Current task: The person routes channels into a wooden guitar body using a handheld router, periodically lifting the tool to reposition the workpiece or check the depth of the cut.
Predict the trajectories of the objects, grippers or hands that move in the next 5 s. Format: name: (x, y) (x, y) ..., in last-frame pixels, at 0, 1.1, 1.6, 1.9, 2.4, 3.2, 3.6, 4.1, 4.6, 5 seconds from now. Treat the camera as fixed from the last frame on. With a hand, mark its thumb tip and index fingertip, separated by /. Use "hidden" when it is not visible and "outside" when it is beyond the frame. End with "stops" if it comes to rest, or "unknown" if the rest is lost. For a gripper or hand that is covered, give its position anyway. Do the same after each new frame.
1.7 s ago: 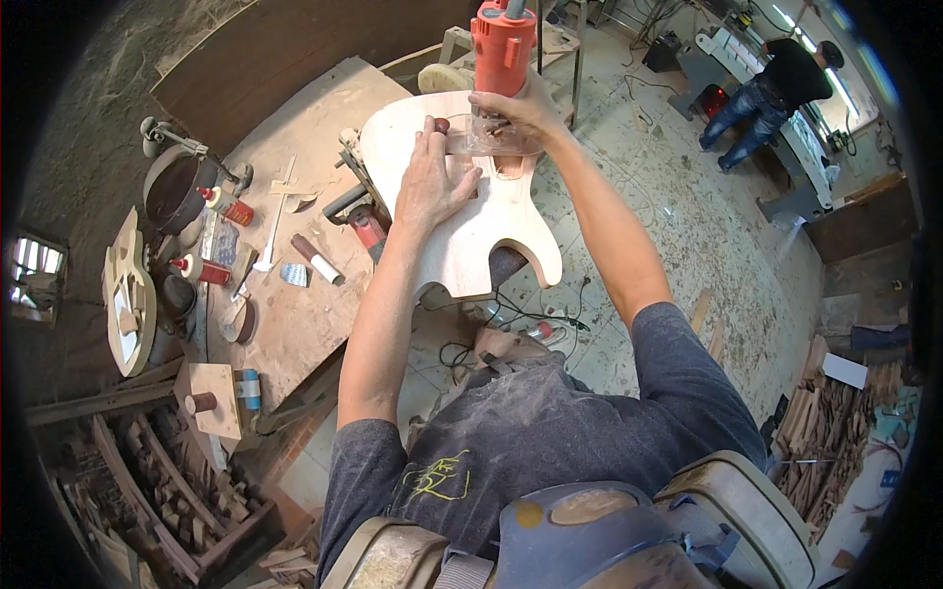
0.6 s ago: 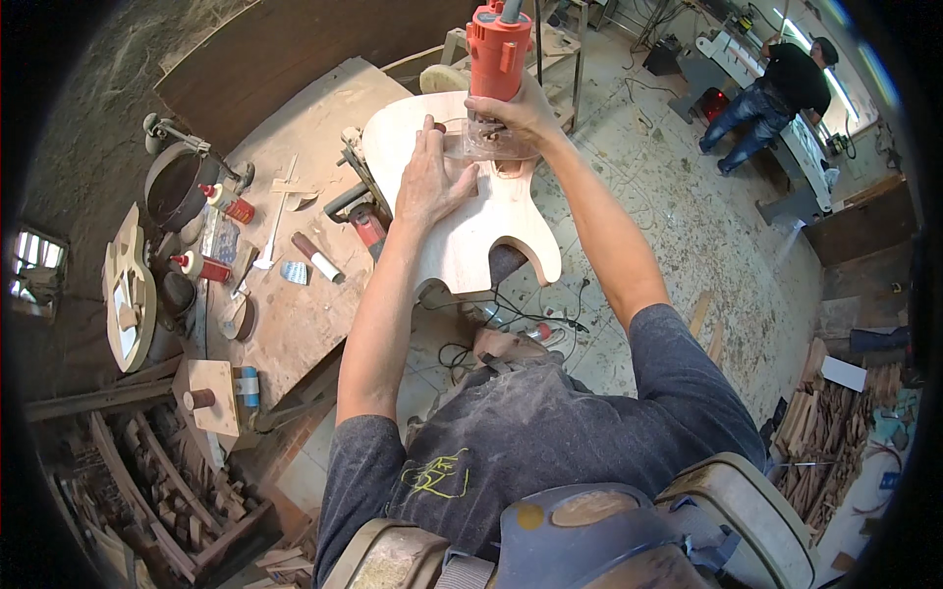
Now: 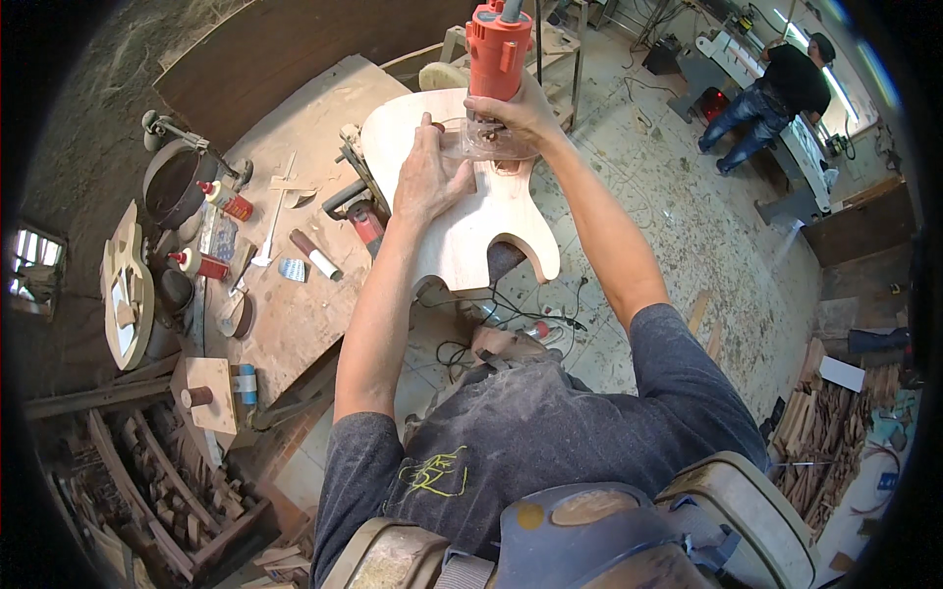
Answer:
orange handheld router with clear base: (494, 81) (495, 86) (497, 88) (497, 90) (498, 94) (498, 101) stops
left hand: (466, 165)/(425, 116) (456, 162)/(437, 141) (448, 150)/(423, 116) (447, 149)/(422, 117) (444, 145)/(420, 116) (444, 144)/(422, 120) (442, 141)/(428, 137) stops
right hand: (468, 103)/(480, 74) (469, 109)/(480, 84) (470, 114)/(482, 88) (471, 115)/(482, 90) (471, 119)/(483, 95) (473, 127)/(485, 91) (475, 130)/(486, 100) unknown

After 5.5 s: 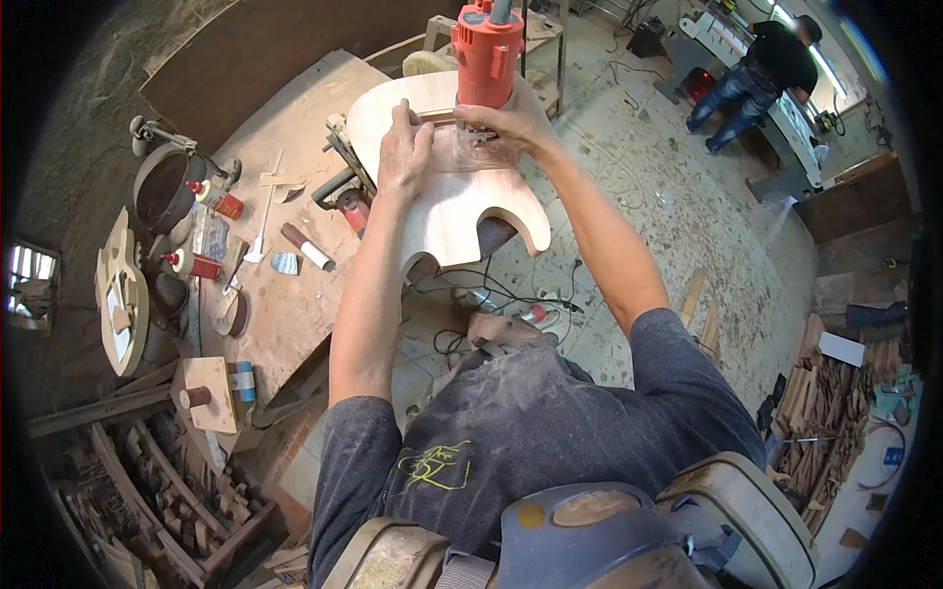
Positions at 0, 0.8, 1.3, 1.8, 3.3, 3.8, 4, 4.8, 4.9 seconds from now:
orange handheld router with clear base: (483, 85) (487, 88) (491, 88) (495, 89) (510, 90) (513, 89) stops
left hand: (424, 123)/(414, 125) (427, 125)/(410, 107) (426, 124)/(409, 106) (426, 123)/(406, 104) (426, 123)/(405, 104) (424, 123)/(405, 103) (424, 123)/(405, 103) (424, 124)/(413, 116) (425, 124)/(416, 121)
right hand: (459, 111)/(468, 84) (463, 116)/(473, 89) (466, 116)/(477, 89) (470, 115)/(481, 85) (485, 116)/(493, 89) (488, 115)/(494, 88) (489, 115)/(496, 88) (493, 110)/(501, 84) (493, 110)/(501, 82)

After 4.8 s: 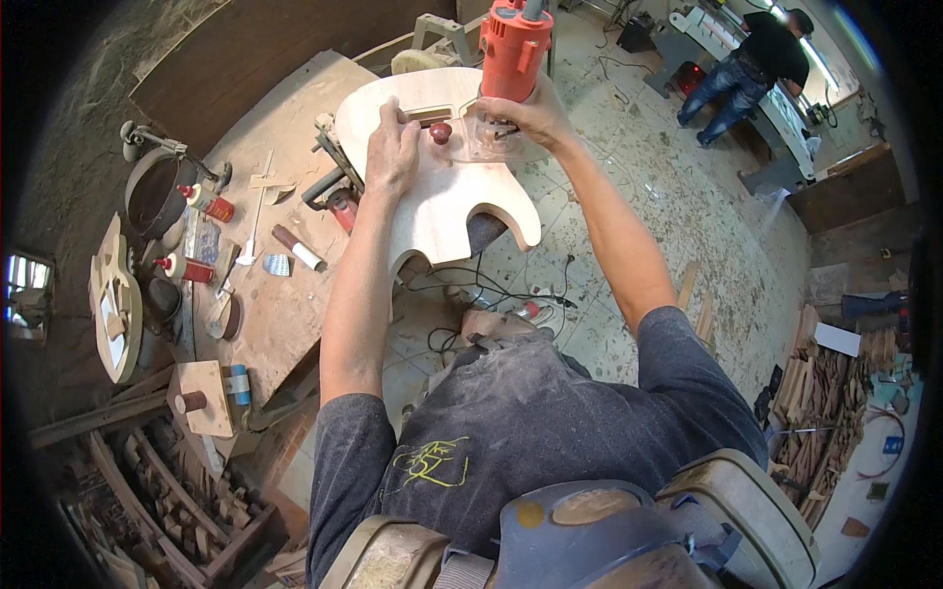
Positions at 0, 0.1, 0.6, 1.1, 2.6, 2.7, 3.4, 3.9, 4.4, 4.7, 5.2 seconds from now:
orange handheld router with clear base: (507, 78) (506, 78) (506, 73) (509, 67) (515, 52) (514, 50) (514, 44) (510, 43) (502, 40) (503, 48) (516, 76)
left hand: (412, 122)/(401, 114) (413, 122)/(404, 119) (413, 123)/(396, 104) (413, 124)/(396, 105) (414, 126)/(400, 117) (413, 126)/(403, 122) (411, 130)/(401, 125) (412, 131)/(402, 125) (413, 132)/(400, 124) (418, 135)/(402, 113) (449, 147)/(432, 118)
right hand: (481, 106)/(488, 80) (481, 106)/(488, 78) (481, 97)/(489, 72) (484, 91)/(491, 70) (492, 69)/(499, 62) (492, 68)/(499, 61) (492, 61)/(499, 50) (487, 56)/(495, 45) (480, 55)/(487, 44) (480, 63)/(489, 51) (485, 96)/(494, 87)

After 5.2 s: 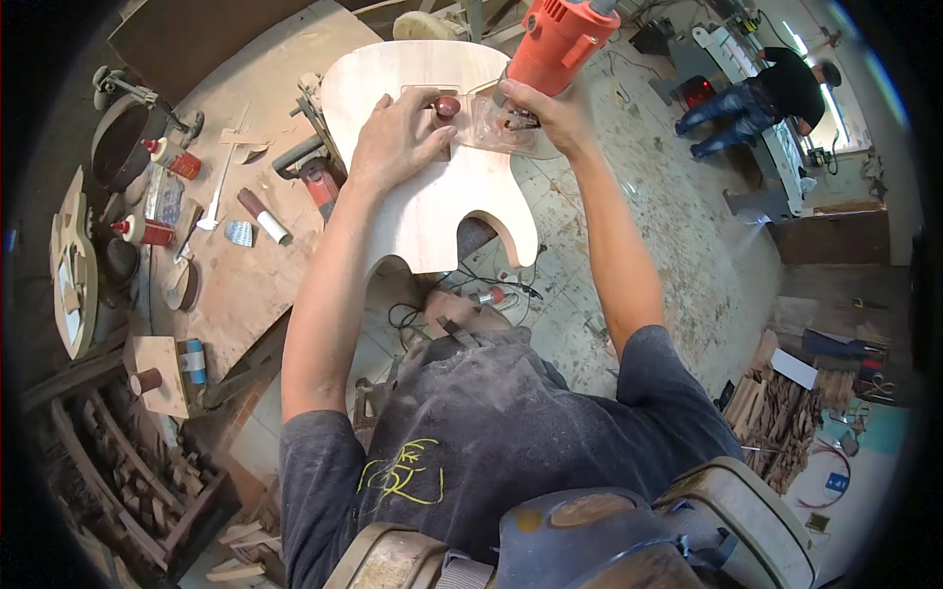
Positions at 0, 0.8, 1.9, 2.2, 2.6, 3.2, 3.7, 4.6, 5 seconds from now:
orange handheld router with clear base: (542, 69) (541, 78) (541, 69) (542, 67) (546, 62) (550, 53) (551, 44) (554, 30) (547, 33)
right hand: (505, 86)/(515, 77) (502, 96)/(514, 78) (506, 85)/(517, 72) (508, 82)/(519, 70) (511, 77)/(520, 67) (514, 67)/(521, 61) (517, 60)/(526, 53) (520, 43)/(528, 37) (514, 46)/(523, 40)

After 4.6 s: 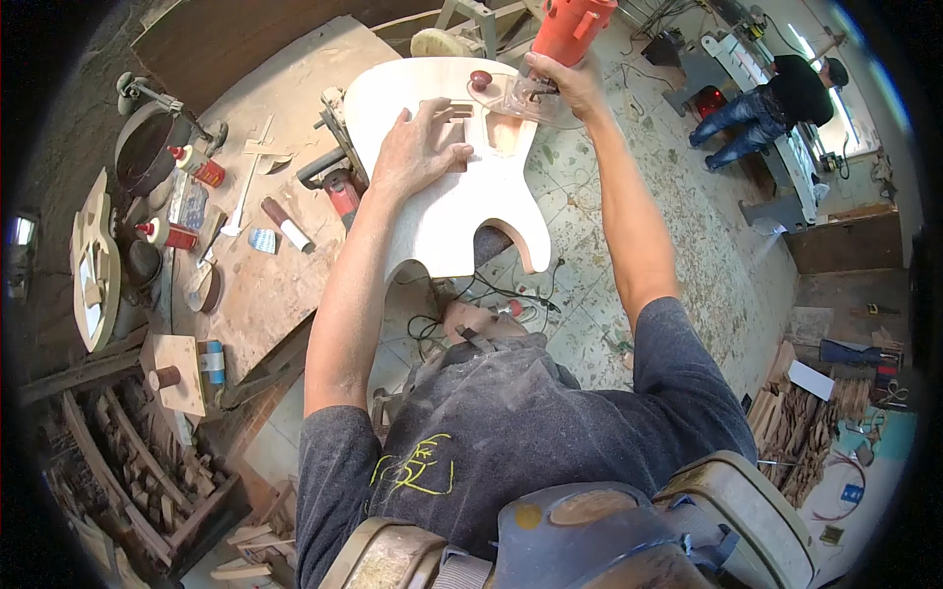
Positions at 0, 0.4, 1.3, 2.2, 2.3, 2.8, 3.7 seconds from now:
orange handheld router with clear base: (560, 44) (554, 47) (530, 89) (518, 86) stops
left hand: (469, 152)/(443, 106) (457, 140)/(443, 101) (450, 136)/(443, 118) (437, 137)/(433, 119) stops
right hand: (529, 58)/(536, 52) (522, 61)/(531, 55) (492, 112)/(508, 89) (477, 114)/(498, 75) (475, 113)/(496, 77) (468, 112)/(492, 71) (476, 117)/(498, 70)

